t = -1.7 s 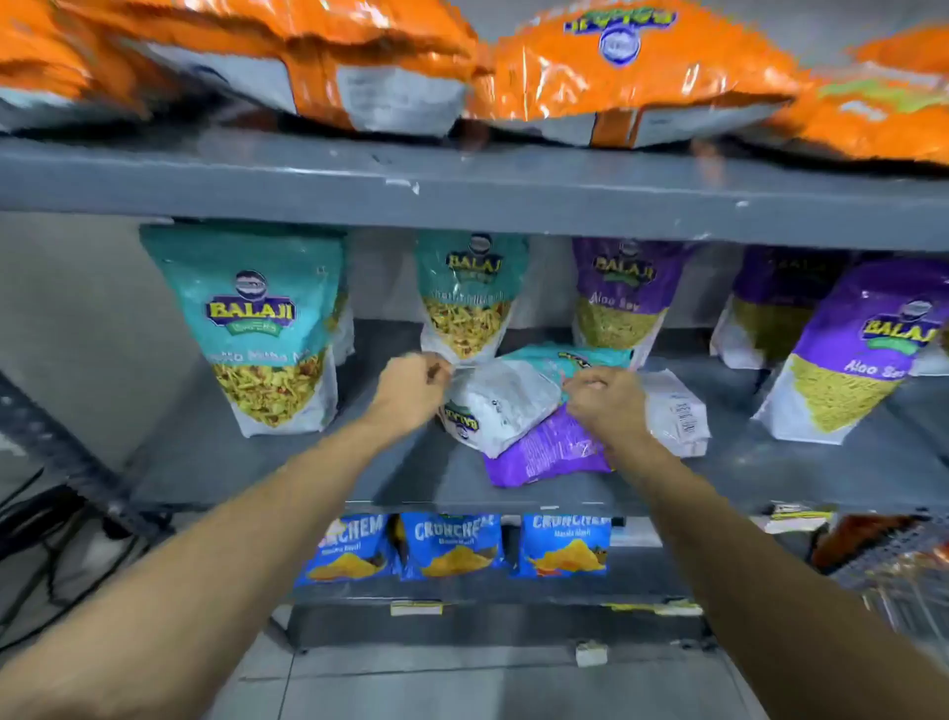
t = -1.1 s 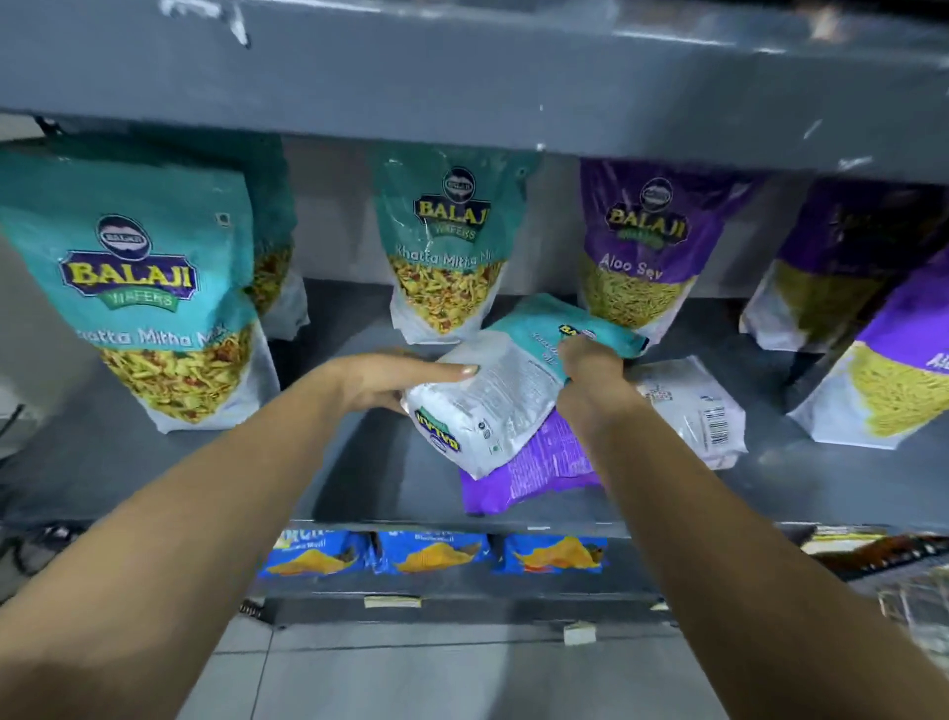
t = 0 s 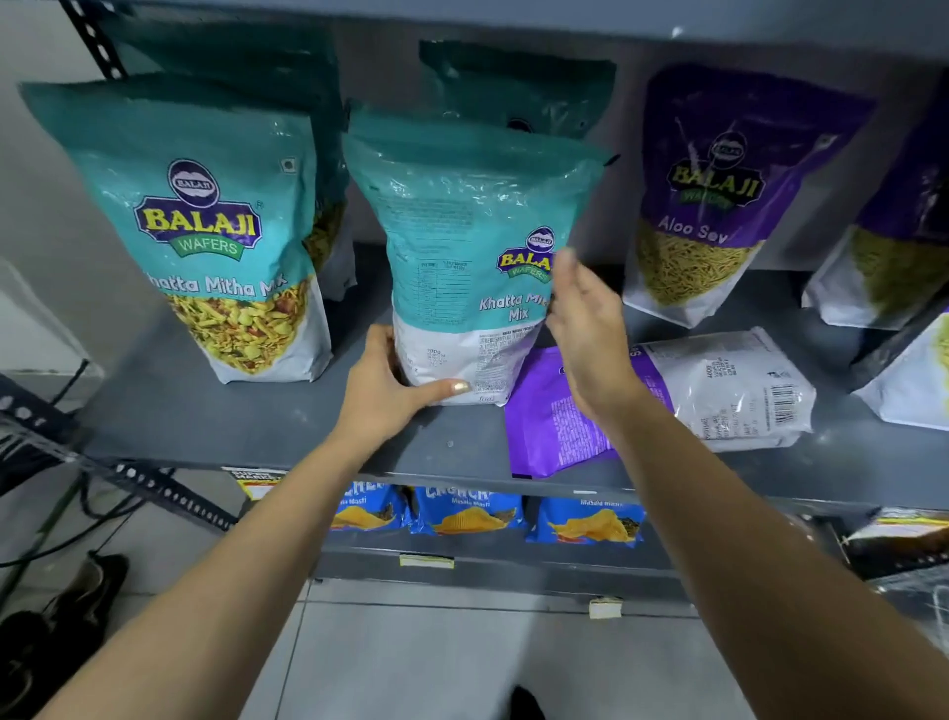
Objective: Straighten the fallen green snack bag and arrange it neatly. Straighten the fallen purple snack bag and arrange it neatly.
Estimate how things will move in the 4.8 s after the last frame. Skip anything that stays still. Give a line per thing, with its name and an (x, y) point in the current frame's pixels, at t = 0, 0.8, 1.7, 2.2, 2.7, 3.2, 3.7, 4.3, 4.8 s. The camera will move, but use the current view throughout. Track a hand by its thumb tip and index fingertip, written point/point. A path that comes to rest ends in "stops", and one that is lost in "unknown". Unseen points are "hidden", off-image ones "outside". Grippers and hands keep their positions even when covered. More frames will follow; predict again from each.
teal Balaji Khatta Mitha snack bag: (469, 255) (485, 254) (496, 259) (486, 261) (480, 256) (465, 263) stops
purple Balaji Aloo Sev snack bag: (660, 398) (660, 398) (660, 398) (660, 398) (660, 398) (673, 404) (721, 397) (764, 303) (714, 287)
left hand: (467, 386)/(410, 342) (496, 434)/(439, 361) (428, 390)/(432, 336) (455, 358)/(438, 302) (419, 248)/(371, 242) (724, 446)/(722, 503) (742, 422)/(721, 423) (712, 360)/(698, 329) (722, 443)/(650, 383)
right hand: (554, 257)/(523, 261) (511, 347)/(516, 302) (493, 349)/(519, 292) (473, 344)/(472, 295) (584, 182)/(576, 185) (655, 380)/(692, 375) (719, 376)/(710, 383) (752, 352)/(777, 322) (735, 357)/(731, 362)

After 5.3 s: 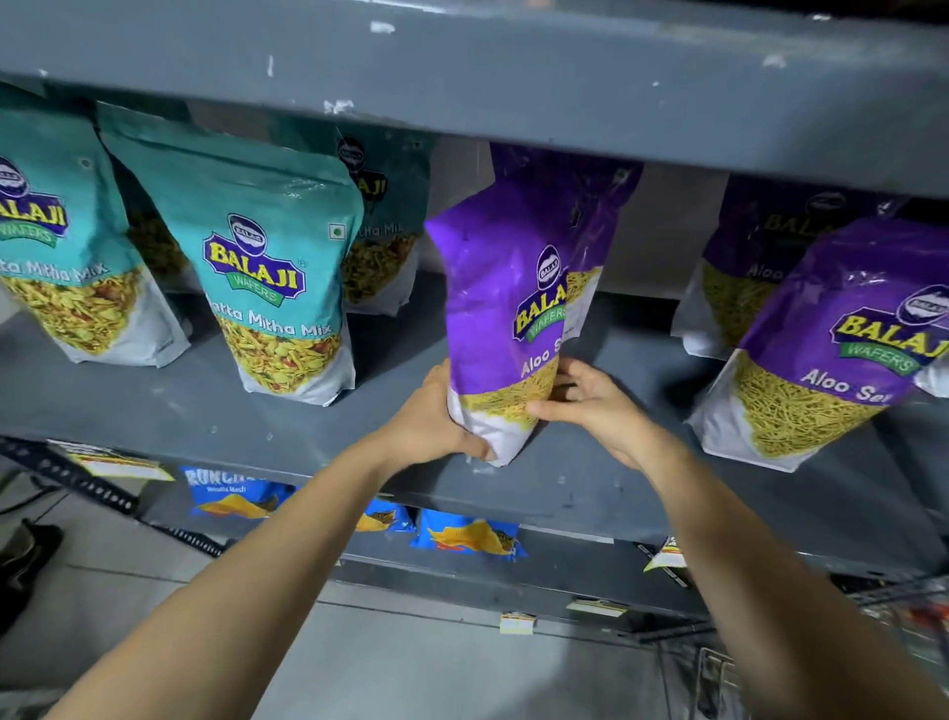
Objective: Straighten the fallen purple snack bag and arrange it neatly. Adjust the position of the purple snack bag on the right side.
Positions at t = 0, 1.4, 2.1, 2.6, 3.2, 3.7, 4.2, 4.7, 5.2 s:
purple Balaji Aloo Sev snack bag: (512, 312) (510, 324) (512, 349) (511, 351) (500, 350) (500, 350) (500, 350) (500, 350) (558, 364)
purple Balaji Aloo Sev snack bag: (845, 344) (845, 344) (845, 344) (845, 344) (848, 345) (887, 417) (931, 437) (582, 460) (582, 460)
left hand: (494, 459)/(485, 375) (490, 449)/(469, 388) (482, 472)/(464, 410) (464, 466)/(423, 394) (755, 447)/(672, 383) (786, 518)/(741, 472) (791, 539)/(734, 467) (461, 500)/(401, 438) (518, 499)/(473, 442)
right hand: (527, 414)/(530, 364) (512, 452)/(529, 401) (506, 473)/(528, 422) (530, 487)/(549, 420) (796, 461)/(844, 396) (821, 528)/(830, 470) (856, 561)/(871, 497) (549, 512)/(591, 421) (552, 511)/(571, 435)

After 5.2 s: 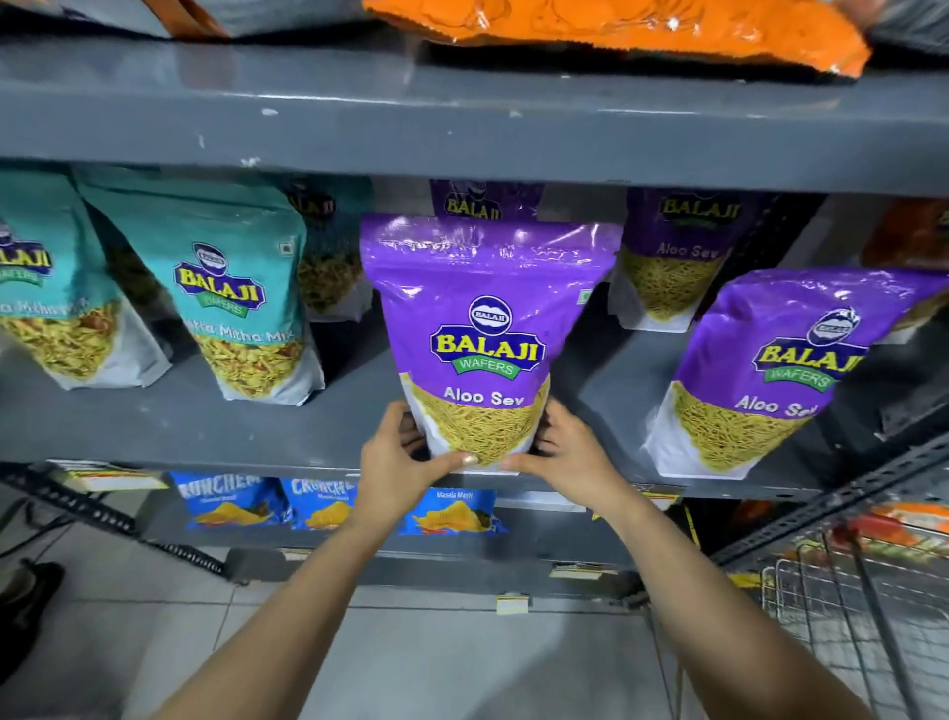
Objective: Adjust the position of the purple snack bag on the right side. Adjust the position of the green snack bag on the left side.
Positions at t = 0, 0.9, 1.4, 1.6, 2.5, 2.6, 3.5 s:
teal Balaji Khatta Mitha snack bag: (222, 286) (234, 288) (246, 334) (251, 339) (292, 337) stops
teal Balaji Khatta Mitha snack bag: (52, 282) (52, 282) (52, 282) (52, 282) (73, 271) (74, 270) outside
left hand: (469, 463)/(429, 420) (225, 394)/(230, 358) (226, 442)/(219, 410) (223, 444)/(215, 411) (36, 358)/(52, 340) (41, 359)/(61, 346) outside/(1, 389)
right hand: (500, 470)/(514, 406) (259, 402)/(297, 351) (260, 444)/(288, 386) (262, 450)/(291, 395) (81, 381)/(171, 328) (75, 384)/(147, 342) outside/(76, 402)

